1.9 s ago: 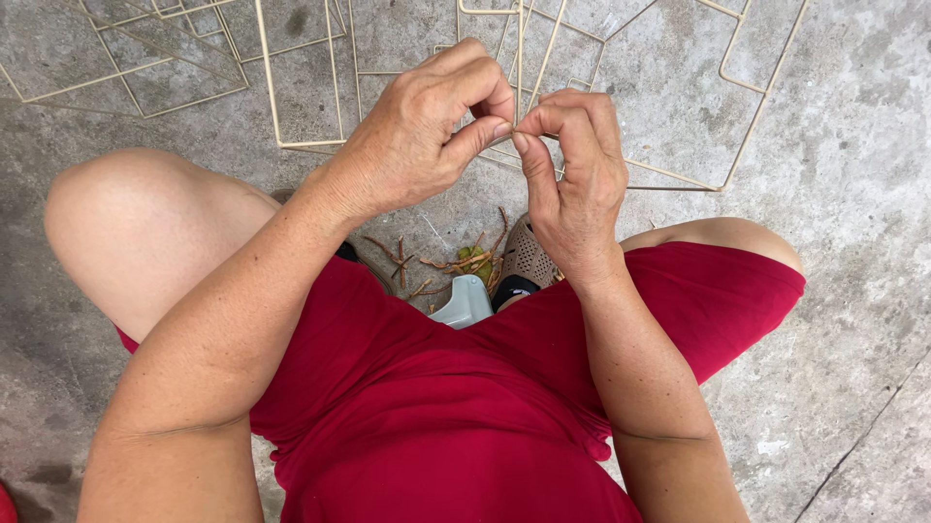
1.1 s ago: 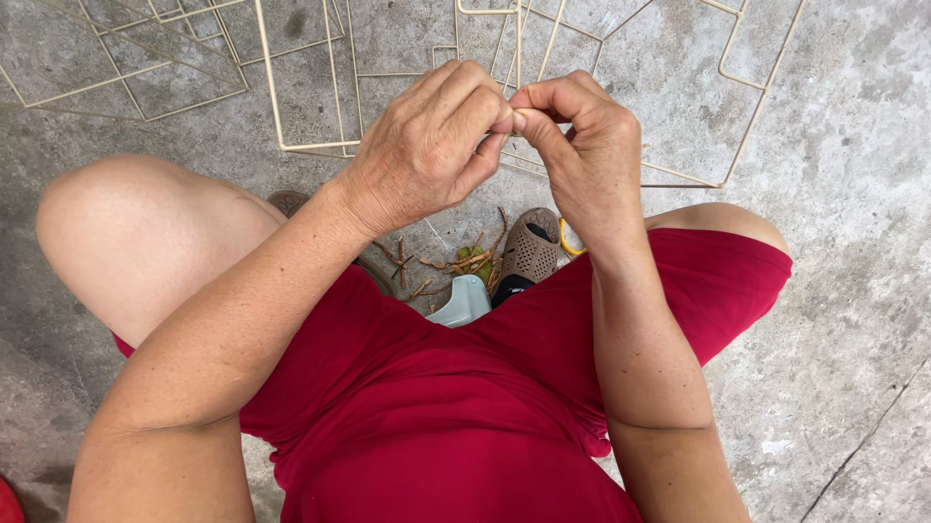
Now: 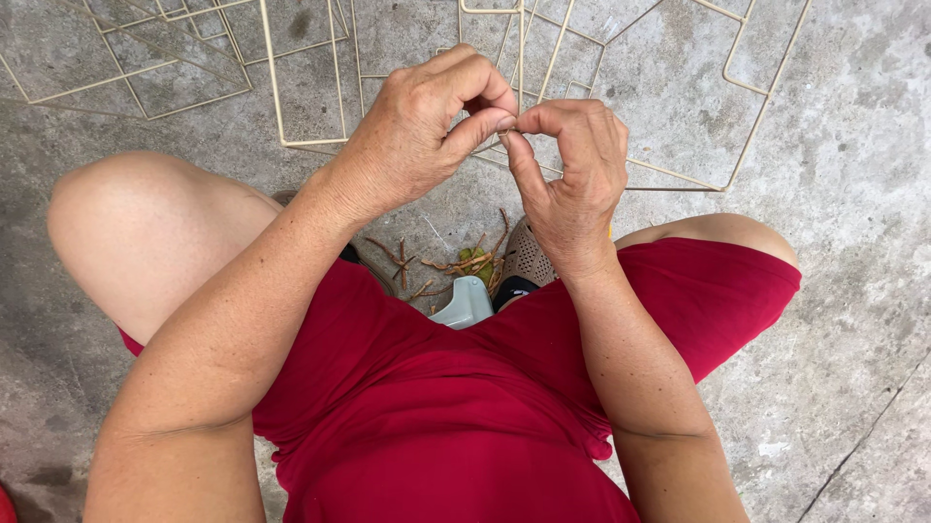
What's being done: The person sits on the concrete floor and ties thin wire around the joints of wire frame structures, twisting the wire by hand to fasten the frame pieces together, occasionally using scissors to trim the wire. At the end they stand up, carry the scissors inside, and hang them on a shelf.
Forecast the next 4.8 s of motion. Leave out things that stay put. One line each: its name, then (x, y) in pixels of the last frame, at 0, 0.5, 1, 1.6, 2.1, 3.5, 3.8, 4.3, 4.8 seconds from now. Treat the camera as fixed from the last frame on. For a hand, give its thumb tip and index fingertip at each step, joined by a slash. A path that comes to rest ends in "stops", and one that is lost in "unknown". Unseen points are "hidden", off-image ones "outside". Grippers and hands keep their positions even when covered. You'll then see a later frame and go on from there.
left hand: (509, 119)/(492, 112) (506, 113)/(487, 111) (512, 112)/(492, 113) (496, 121)/(503, 113) (507, 121)/(491, 117) (509, 130)/(506, 123) (511, 134)/(499, 128) (505, 132)/(487, 134) (510, 131)/(488, 119)
right hand: (503, 131)/(527, 124) (512, 122)/(524, 122) (541, 116)/(543, 105) (505, 135)/(519, 132) (507, 135)/(524, 130) (506, 142)/(525, 136) (508, 143)/(529, 137) (517, 141)/(524, 136) (496, 152)/(517, 133)

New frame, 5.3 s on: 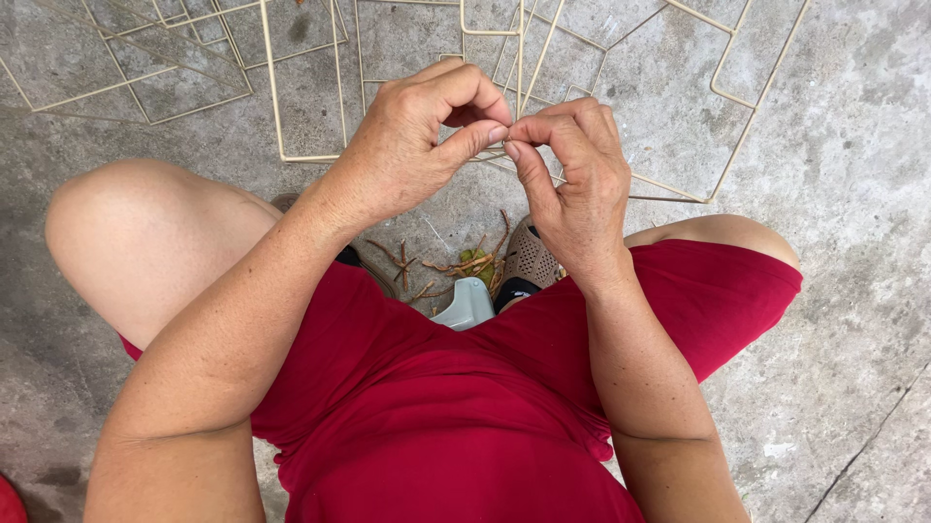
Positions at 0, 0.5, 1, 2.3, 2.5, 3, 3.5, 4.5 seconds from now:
left hand: (506, 131)/(498, 121) (508, 148)/(498, 140) (513, 131)/(497, 119) (504, 124)/(493, 133) (500, 128)/(489, 134) (501, 130)/(489, 137) (516, 145)/(506, 128) (509, 144)/(485, 130)
right hand: (506, 143)/(518, 136) (521, 128)/(525, 128) (524, 138)/(511, 123) (509, 149)/(521, 143) (514, 147)/(525, 139) (523, 134)/(530, 134) (533, 127)/(538, 120) (622, 81)/(611, 93)

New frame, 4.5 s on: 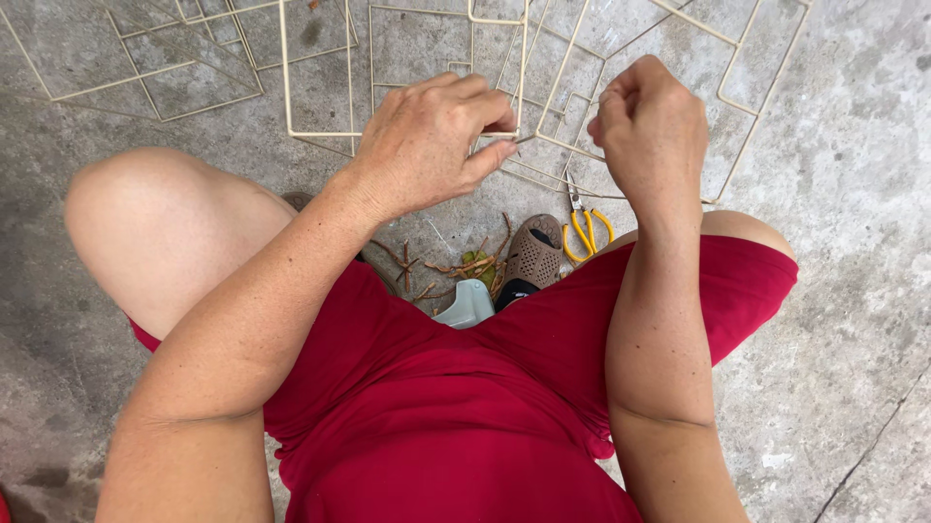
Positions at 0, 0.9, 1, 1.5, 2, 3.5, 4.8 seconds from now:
cream wire box frame: (407, 51) outside outside outside outside stops
cream wire box frame: (658, 84) outside outside outside outside outside outside
short thin tie wire: hidden (674, 59) (663, 61) (604, 72) (538, 84) hidden outside
left hand: (516, 148)/(493, 135) outside outside outside (529, 91)/(528, 96) (75, 300)/(83, 305) outside
right hand: (623, 92)/(612, 102) (709, 32)/(717, 38) (709, 26)/(722, 28) (665, 28)/(667, 35) (544, 84)/(551, 79) (201, 250)/(194, 222) outside

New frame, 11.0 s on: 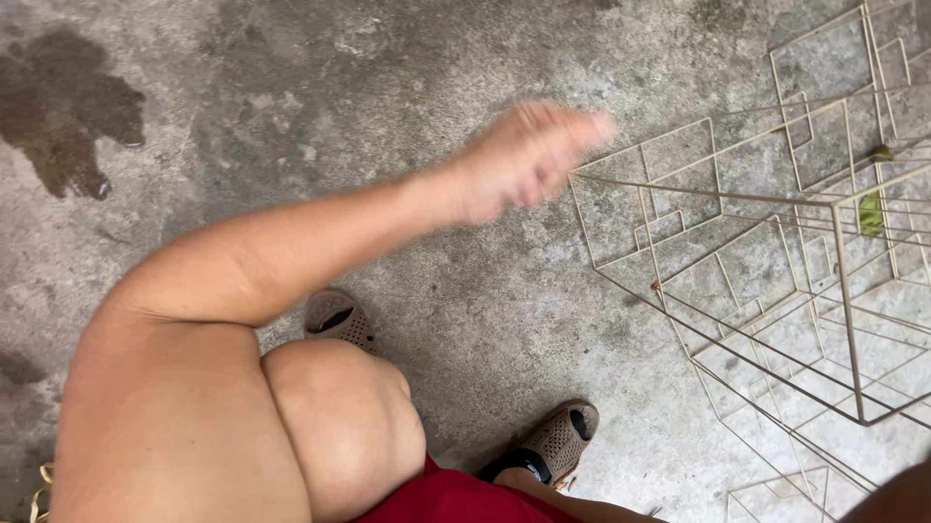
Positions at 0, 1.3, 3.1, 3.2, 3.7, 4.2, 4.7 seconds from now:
left hand: (602, 120)/(541, 152) (725, 64)/(731, 109) (671, 88)/(606, 107) (726, 131)/(665, 158) (886, 263)/(882, 243) outside/(927, 255) (888, 269)/(897, 254)

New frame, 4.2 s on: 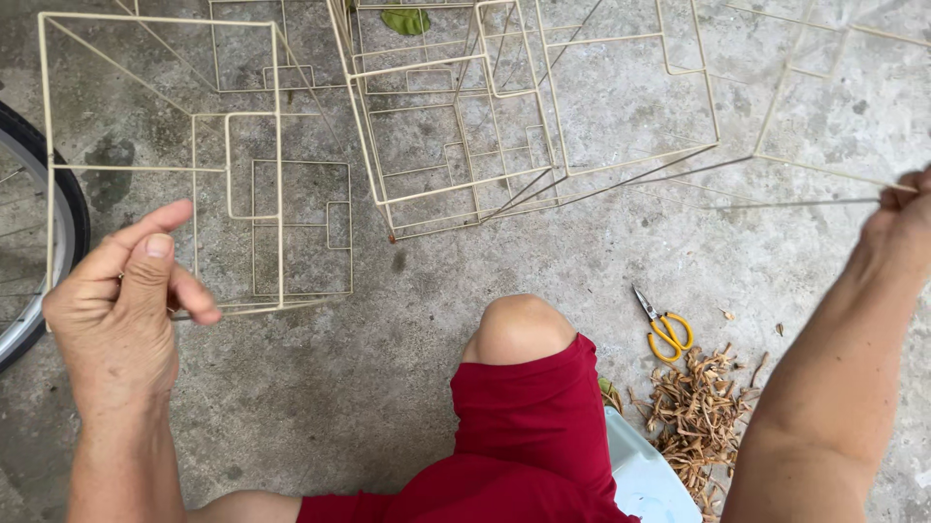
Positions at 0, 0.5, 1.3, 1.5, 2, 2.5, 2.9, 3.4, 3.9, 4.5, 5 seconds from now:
cream wire box frame: (771, 94) (706, 89) (738, 142) (730, 144) (724, 136) (749, 141) (732, 161) (733, 157) (746, 184) (756, 212) (765, 218)
cream wire box frame: (599, 94) (599, 94) (629, 138) (623, 140) (618, 137) (626, 146) (647, 158) (641, 148) (665, 169) (634, 166) (683, 158)
cream wire box frame: (196, 174) (196, 174) (196, 174) (201, 182) (207, 172) (208, 132) (293, 155) stops
left hand: (166, 235)/(180, 213) (190, 237)/(194, 217) (270, 206)/(225, 197) (282, 159)/(228, 188) (243, 133)/(246, 166) (248, 61)/(221, 97) (562, 216)/(537, 187) (419, 205)/(407, 173) (450, 296)/(432, 301) (710, 234)/(641, 211) (730, 203)/(701, 215)
right hand: outside (839, 63)/(842, 35) (793, 177)/(789, 169) (755, 178)/(749, 172) (746, 172)/(743, 163) (741, 174)/(742, 161) (733, 187)/(725, 181) (732, 176)/(723, 172) (723, 195)/(717, 187) (629, 256)/(652, 240) (872, 304)/(862, 281)

